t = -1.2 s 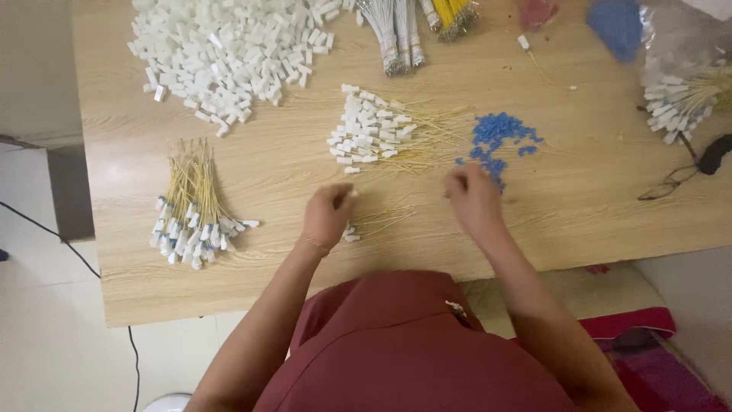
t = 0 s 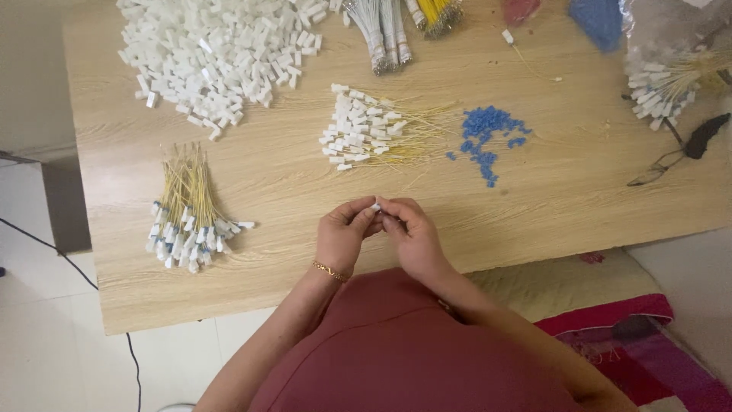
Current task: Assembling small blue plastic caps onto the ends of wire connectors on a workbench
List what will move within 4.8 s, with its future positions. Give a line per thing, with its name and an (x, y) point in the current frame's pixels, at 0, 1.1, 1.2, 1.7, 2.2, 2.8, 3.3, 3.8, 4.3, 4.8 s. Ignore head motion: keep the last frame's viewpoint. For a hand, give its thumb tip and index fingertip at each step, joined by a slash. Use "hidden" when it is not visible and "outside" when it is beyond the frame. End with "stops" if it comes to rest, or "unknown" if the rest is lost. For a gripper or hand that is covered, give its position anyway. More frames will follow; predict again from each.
yellow wire with white connector: (344, 167) (346, 164) (349, 169) (345, 198) (370, 205) (381, 201) (376, 200) (350, 216) hidden hidden
left hand: (370, 212)/(373, 200) (346, 177)/(343, 165) (348, 177)/(345, 168) (345, 204)/(344, 196) (379, 212)/(372, 196) (382, 207)/(378, 197) (374, 204)/(371, 201) (351, 213)/(349, 208) (381, 158)/(379, 149) (379, 154)/(378, 147)
right hand: (385, 217)/(379, 200) (448, 166)/(455, 172) (445, 178)/(445, 184) (391, 205)/(389, 198) (384, 201)/(383, 195) (389, 194)/(387, 193) (386, 213)/(380, 192) (449, 157)/(455, 151) (441, 170)/(440, 180) (437, 174)/(443, 176)

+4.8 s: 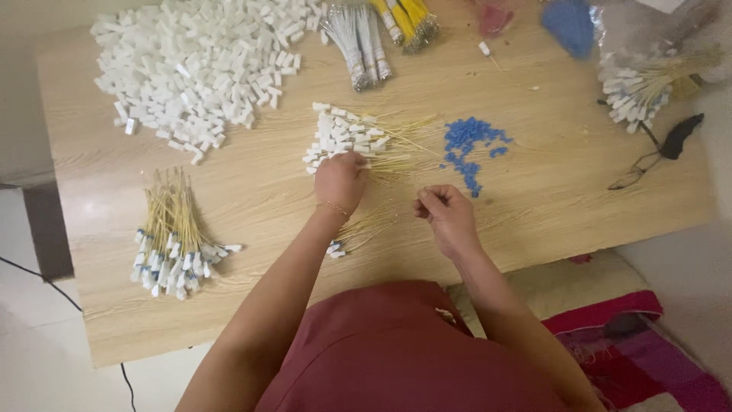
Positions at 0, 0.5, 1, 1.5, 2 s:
yellow wire with white connector: hidden (352, 163) (366, 202) (371, 209) (372, 208)
left hand: (363, 170)/(362, 164) (356, 165)/(352, 156) (359, 203)/(359, 201) (365, 215)/(367, 204) (366, 213)/(369, 201)
right hand: (420, 190)/(426, 192) (410, 196)/(416, 190) (379, 208)/(383, 198) (378, 209)/(379, 200) (382, 210)/(376, 199)

